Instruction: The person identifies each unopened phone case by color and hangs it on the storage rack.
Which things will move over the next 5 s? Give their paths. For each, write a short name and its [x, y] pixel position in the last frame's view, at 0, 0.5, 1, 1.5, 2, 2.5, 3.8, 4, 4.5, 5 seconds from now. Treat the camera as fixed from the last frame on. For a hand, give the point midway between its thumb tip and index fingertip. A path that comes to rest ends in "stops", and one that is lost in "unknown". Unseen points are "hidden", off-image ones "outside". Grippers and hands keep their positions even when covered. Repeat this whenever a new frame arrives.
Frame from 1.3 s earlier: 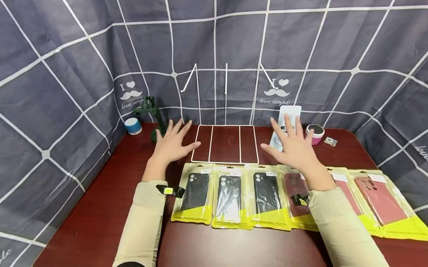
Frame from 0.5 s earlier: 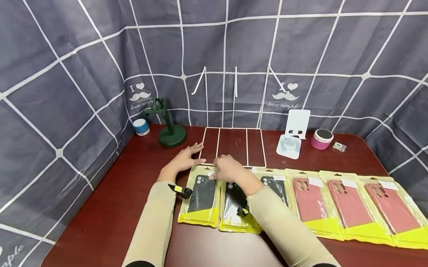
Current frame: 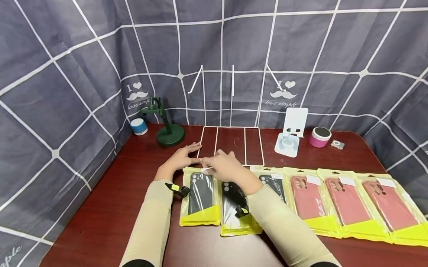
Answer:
black phone case in yellow packet: [201, 194] [211, 152] [238, 121] [238, 118] [226, 112] [234, 103] [234, 98] stops
right hand: [208, 172] [222, 133] [248, 97] [248, 98] [232, 117] [243, 112] [250, 112] [244, 117] [242, 156] [244, 174]

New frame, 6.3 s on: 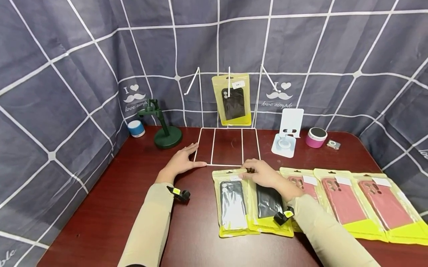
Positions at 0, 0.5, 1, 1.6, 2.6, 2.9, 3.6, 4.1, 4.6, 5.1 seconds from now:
black phone case in yellow packet: [233, 203] [231, 198] [230, 195] [228, 185] [228, 125] [229, 126] [228, 122] [231, 114] [231, 106] [232, 106]
right hand: [243, 176] [242, 172] [243, 169] [244, 158] [249, 104] [249, 104] [245, 106] [236, 124] stops

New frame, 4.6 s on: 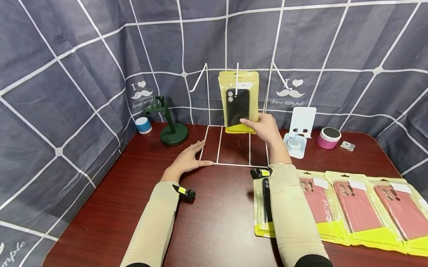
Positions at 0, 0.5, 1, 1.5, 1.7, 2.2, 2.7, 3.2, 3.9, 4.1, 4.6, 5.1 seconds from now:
right hand: [246, 122] [246, 122] [246, 121] [247, 119] [247, 119] [252, 114] [261, 120] [269, 145] [278, 175] [278, 177] [279, 178] [280, 182]

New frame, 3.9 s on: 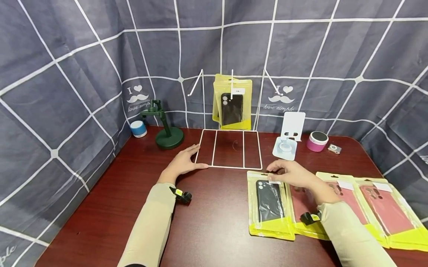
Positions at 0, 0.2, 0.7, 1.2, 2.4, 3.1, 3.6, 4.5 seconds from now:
black phone case in yellow packet: [270, 203] [270, 203] [269, 202] [268, 203] [257, 196] [222, 151] [233, 121] [234, 116]
right hand: [270, 175] [271, 177] [272, 179] [273, 183] [269, 166] [243, 122] [244, 99] [247, 94]

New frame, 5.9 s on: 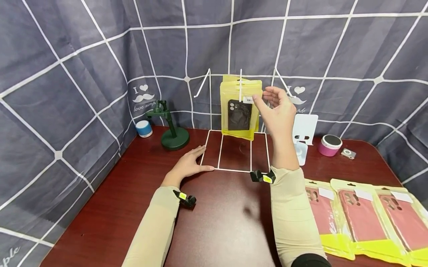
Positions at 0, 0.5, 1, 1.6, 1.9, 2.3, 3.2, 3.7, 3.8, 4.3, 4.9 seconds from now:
pink phone case in yellow packet: [321, 214] [321, 214] [321, 214] [321, 214] [321, 214] [321, 214] [333, 231] [331, 228] [329, 225] [329, 225] [330, 204]
right hand: [262, 91] [261, 100] [277, 116] [315, 159] [325, 181] [326, 189] [328, 189] [327, 183] [327, 182] [329, 182] [336, 161]

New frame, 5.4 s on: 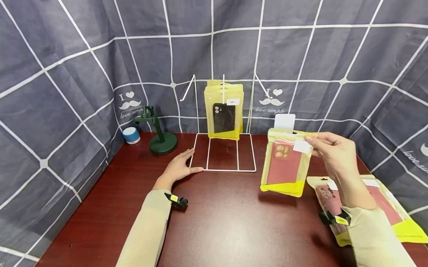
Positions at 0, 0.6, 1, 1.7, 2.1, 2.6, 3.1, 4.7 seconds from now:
pink phone case in yellow packet: [286, 163] [266, 140] [270, 127] [267, 121] [264, 112] [259, 110] stops
right hand: [309, 138] [294, 110] [294, 100] [284, 96] [283, 90] [281, 90] [282, 92] [329, 185]

